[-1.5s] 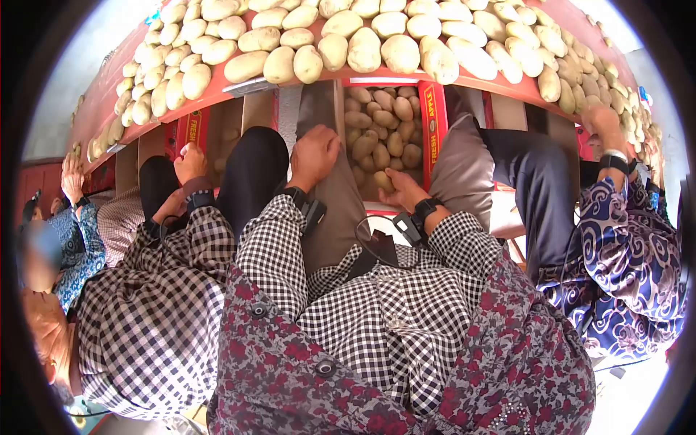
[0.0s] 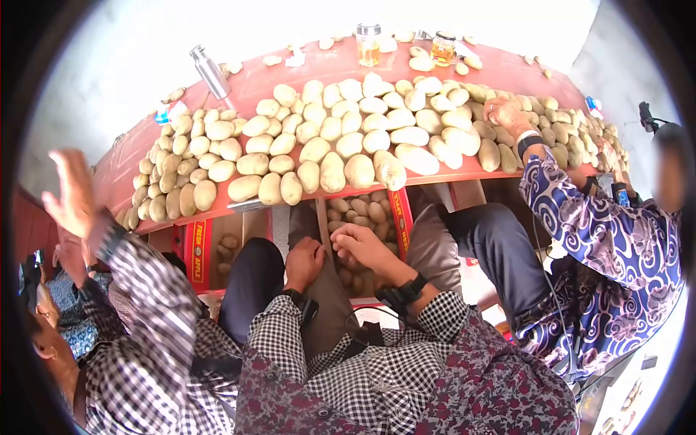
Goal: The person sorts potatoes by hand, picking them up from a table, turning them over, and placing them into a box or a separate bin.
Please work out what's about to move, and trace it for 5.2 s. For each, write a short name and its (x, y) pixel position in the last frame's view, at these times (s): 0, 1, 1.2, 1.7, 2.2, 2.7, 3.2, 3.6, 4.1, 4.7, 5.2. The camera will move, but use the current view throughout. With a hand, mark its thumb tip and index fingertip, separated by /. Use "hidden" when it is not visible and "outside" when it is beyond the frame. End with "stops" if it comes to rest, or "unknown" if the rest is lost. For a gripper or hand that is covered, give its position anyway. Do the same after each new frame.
right hand: (339, 237)/(334, 241) (322, 175)/(322, 168) (335, 149)/(333, 138) (370, 93)/(361, 72) (378, 87)/(378, 80) (358, 239)/(347, 243) (355, 252)/(348, 257) (340, 250)/(336, 256) (329, 235)/(329, 235) (338, 103)/(347, 87) (326, 105)/(332, 86)

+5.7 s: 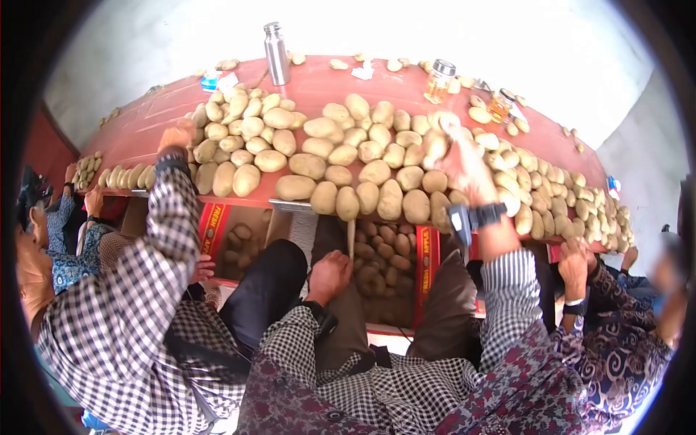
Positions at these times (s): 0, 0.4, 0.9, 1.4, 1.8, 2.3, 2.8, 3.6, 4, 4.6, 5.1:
pair of small potatoes: (435, 145) (389, 305) (392, 298) hidden hidden hidden hidden hidden hidden hidden hidden
small oval potato: hidden hidden hidden hidden hidden hidden hidden hidden hidden (322, 121) (382, 307)
left hand: (350, 264)/(347, 264) (352, 268)/(347, 268) (351, 266)/(347, 266) (351, 265)/(347, 265) (356, 268)/(350, 266) (370, 276)/(364, 273) (378, 275)/(369, 271) (359, 292)/(352, 287) (358, 294)/(351, 290) (357, 287)/(352, 282) (358, 285)/(354, 284)
right hand: (447, 126)/(438, 119) (395, 284)/(379, 300) (399, 284)/(387, 285) (402, 286)/(389, 289) (397, 293)/(391, 294) (412, 294)/(408, 294) (416, 306)/(412, 306) (377, 268)/(370, 269) (322, 154)/(324, 134) (324, 125)/(328, 116) (388, 296)/(375, 301)

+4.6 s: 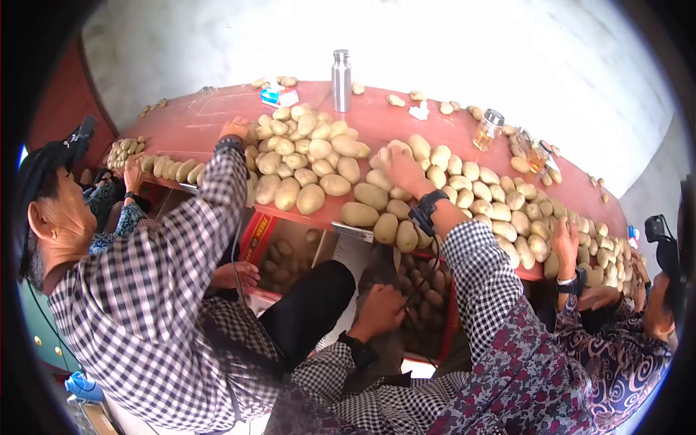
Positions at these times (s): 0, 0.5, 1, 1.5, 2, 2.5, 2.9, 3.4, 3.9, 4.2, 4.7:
small oval potato: (385, 157) (417, 330) hidden hidden hidden hidden hidden hidden hidden hidden hidden
long pale potato: (503, 252) (503, 252) (503, 252) (503, 252) (503, 252) (503, 256) (467, 301) hidden hidden hidden hidden
left hand: (403, 311)/(400, 306) (403, 309)/(399, 308) (402, 302)/(396, 300) (399, 302)/(390, 301) (397, 300)/(389, 300) stops
right hand: (388, 162)/(390, 152) (423, 321)/(410, 325) (448, 303)/(441, 300) (474, 292)/(475, 286) (499, 267)/(516, 249) (501, 265)/(519, 258) (481, 304)/(465, 306) (455, 309)/(447, 311) (470, 299)/(469, 296) (506, 263)/(518, 249) (492, 243)/(507, 224)

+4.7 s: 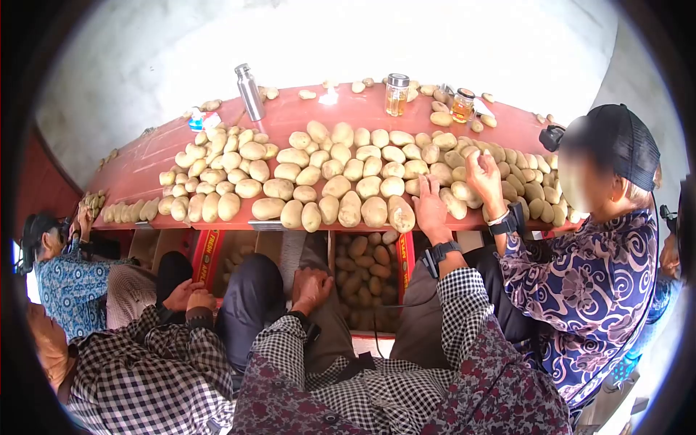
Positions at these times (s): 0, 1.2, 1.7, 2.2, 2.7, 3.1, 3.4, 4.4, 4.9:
long pale potato: (415, 186) (414, 200) (416, 198) (428, 201) (434, 201) (423, 250) (386, 250) hidden hidden
blemished potato: (400, 213) (400, 213) (400, 213) (400, 213) (400, 213) (400, 213) (400, 213) (397, 278) hidden
right hand: (414, 198)/(423, 175) (416, 211)/(411, 190) (414, 206)/(414, 187) (432, 210)/(440, 201) (428, 216)/(444, 206) (432, 250)/(421, 255) (403, 256)/(398, 257) (406, 270)/(396, 270) (395, 277)/(389, 278)

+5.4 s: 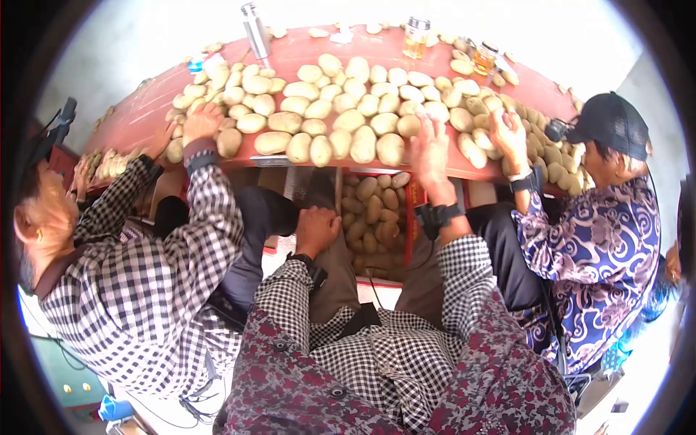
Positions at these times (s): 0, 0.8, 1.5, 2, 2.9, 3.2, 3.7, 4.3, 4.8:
round yellow potato: (408, 126) (415, 207) hidden hidden hidden hidden hidden hidden hidden
oval yellow potato: (383, 124) (383, 124) (383, 124) (383, 124) (383, 124) (383, 124) (382, 123) (416, 130) (383, 256)
right hand: (415, 138)/(422, 117) (428, 200)/(414, 197) (396, 186)/(394, 184) (380, 162)/(391, 133) (385, 239)/(382, 240) (386, 207)/(382, 209) (383, 140)/(390, 111) (416, 131)/(422, 119) (390, 249)/(382, 251)

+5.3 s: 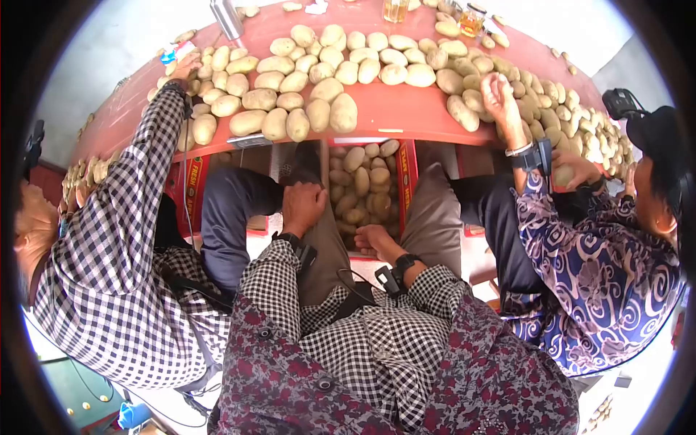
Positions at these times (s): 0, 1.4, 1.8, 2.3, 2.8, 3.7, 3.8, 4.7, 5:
large speckled potato: (344, 113) (374, 223) hidden hidden hidden hidden hidden hidden hidden
small oval potato: (318, 114) (318, 114) (318, 114) (330, 114) (371, 133) hidden hidden hidden hidden
oblong yellow potato: (326, 90) (326, 90) (326, 90) (326, 90) (326, 90) (326, 90) (326, 90) (361, 94) (372, 206)
right hand: (361, 228)/(356, 232) (377, 210)/(367, 212) (371, 205)/(365, 206) (334, 125)/(342, 93) (374, 133)/(378, 114) (367, 171)/(362, 172) (358, 143)/(357, 139) (357, 91)/(363, 89) (380, 196)/(370, 195)

